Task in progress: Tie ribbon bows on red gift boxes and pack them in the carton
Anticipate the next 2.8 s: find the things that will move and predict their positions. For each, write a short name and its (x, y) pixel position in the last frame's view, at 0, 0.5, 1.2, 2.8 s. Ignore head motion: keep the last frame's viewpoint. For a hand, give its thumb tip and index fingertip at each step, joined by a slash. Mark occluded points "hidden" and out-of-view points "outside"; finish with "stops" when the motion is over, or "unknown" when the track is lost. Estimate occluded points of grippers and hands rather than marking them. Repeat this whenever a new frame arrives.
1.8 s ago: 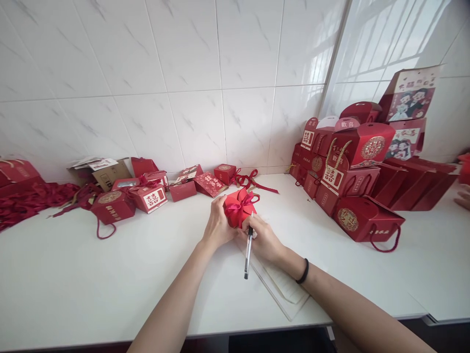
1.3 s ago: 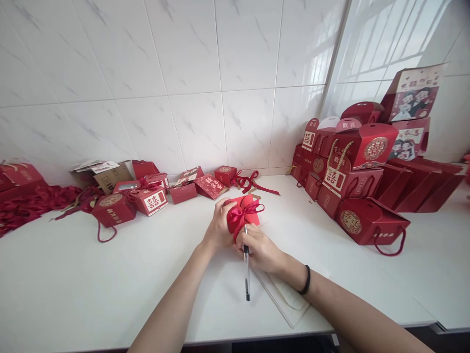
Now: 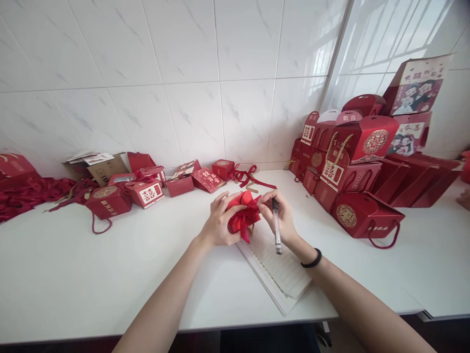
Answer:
small red gift box with ribbon bow: (243, 216) (244, 215) (238, 207) (219, 213)
clear pen with black grip: (277, 227) (296, 204) (282, 216) (255, 283)
left hand: (241, 229)/(246, 208) (241, 228)/(245, 206) (241, 220)/(232, 196) unknown
right hand: (259, 204)/(262, 205) (259, 194)/(262, 199) (260, 198)/(261, 204) (257, 212)/(258, 222)

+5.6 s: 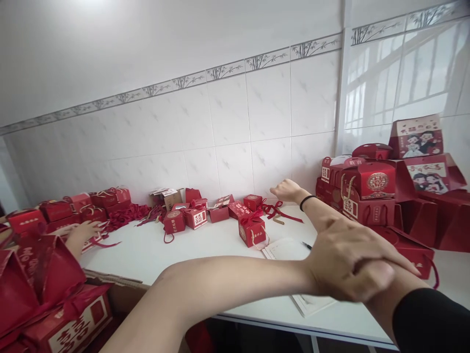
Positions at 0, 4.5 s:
left hand: (380, 266)/(409, 273) (313, 273)/(315, 274)

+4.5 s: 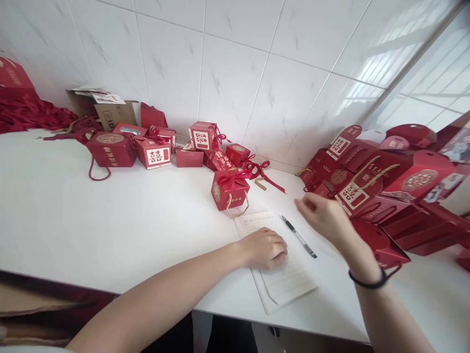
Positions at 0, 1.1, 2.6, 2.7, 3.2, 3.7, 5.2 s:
small red gift box with ribbon bow: (230, 190) (230, 191) (217, 282) stops
clear pen with black grip: (299, 237) (303, 222) (299, 293) (329, 309) (322, 333) (311, 330) (305, 321)
left hand: (285, 257)/(285, 256) (232, 183)/(219, 171) (203, 330)/(199, 253) (203, 330)/(196, 253) (197, 331)/outside (202, 329)/(202, 325) (175, 300)/(156, 335)
right hand: (292, 206)/(298, 211) (304, 213)/(298, 210) (275, 254)/(275, 250) (284, 245)/(281, 255) (258, 262)/(261, 269) (251, 262)/(253, 263) (251, 262)/(253, 258)

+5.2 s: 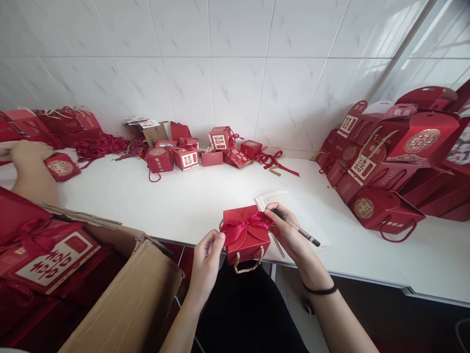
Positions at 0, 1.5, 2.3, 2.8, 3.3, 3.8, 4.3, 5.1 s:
small red gift box with ribbon bow: (246, 235) (243, 236) (246, 232) (254, 229) (263, 254) (260, 233) (260, 235) (260, 238)
clear pen with black grip: (297, 227) (313, 224) (346, 228) (379, 244) (402, 261) (397, 261) (308, 253) (323, 265)
left hand: (222, 233)/(214, 252) (206, 238)/(201, 257) (165, 223)/(165, 239) (148, 213)/(153, 227) (158, 193)/(159, 214) (189, 197)/(188, 210) (247, 223)/(236, 226) (244, 221)/(235, 235)
right hand: (265, 210)/(269, 213) (283, 205)/(291, 208) (313, 205)/(325, 208) (342, 213)/(354, 217) (362, 217)/(376, 224) (365, 227)/(372, 232) (285, 223)/(290, 227) (297, 232)/(303, 236)

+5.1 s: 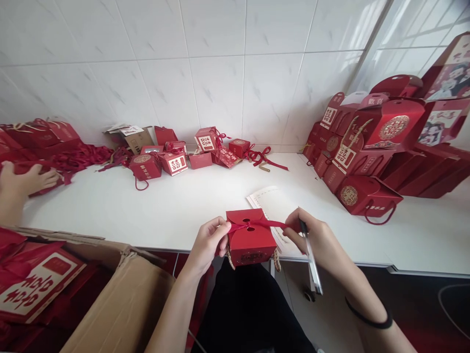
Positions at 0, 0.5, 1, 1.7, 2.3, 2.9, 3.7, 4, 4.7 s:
small red gift box with ribbon bow: (250, 237) (249, 238) (250, 237) (252, 237) (248, 235) (247, 246) stops
clear pen with black grip: (311, 257) (302, 241) (308, 246) (299, 239) (296, 235) (270, 247) (267, 248) stops
left hand: (232, 222)/(225, 237) (231, 224)/(223, 240) (226, 225)/(221, 244) (229, 227)/(219, 245) (229, 219)/(221, 236) (235, 215)/(239, 222) (244, 205)/(238, 205) (238, 208)/(238, 213) (242, 219)/(241, 217)
right hand: (285, 228)/(291, 231) (264, 218)/(276, 225) (272, 223)/(282, 229) (272, 226)/(283, 234) (257, 213)/(267, 216) (248, 216)/(247, 213) (247, 222)/(260, 220) stops

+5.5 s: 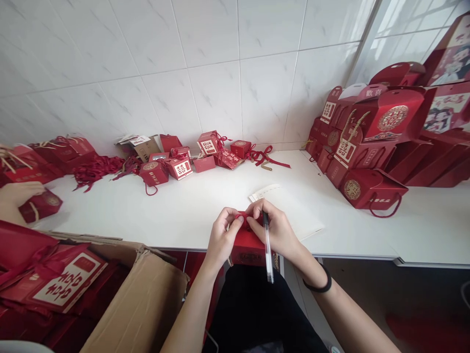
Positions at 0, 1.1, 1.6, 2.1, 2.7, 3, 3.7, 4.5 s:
small red gift box with ribbon bow: (248, 242) (255, 240) (256, 239) (256, 239) (259, 241) (259, 240) stops
clear pen with black grip: (267, 247) (310, 224) (320, 210) (315, 207) stops
left hand: (242, 216)/(240, 219) (246, 215)/(245, 219) (248, 215)/(247, 219) (248, 214)/(248, 218) (250, 216)/(249, 219) (245, 218)/(245, 220) (243, 217)/(240, 229) (246, 226)/(238, 244)
right hand: (252, 219)/(257, 221) (285, 194)/(287, 199) (319, 195)/(309, 199) (263, 223)/(255, 225) (261, 222)/(259, 225) (272, 218)/(263, 224) (266, 221)/(279, 244) (271, 222)/(277, 238)

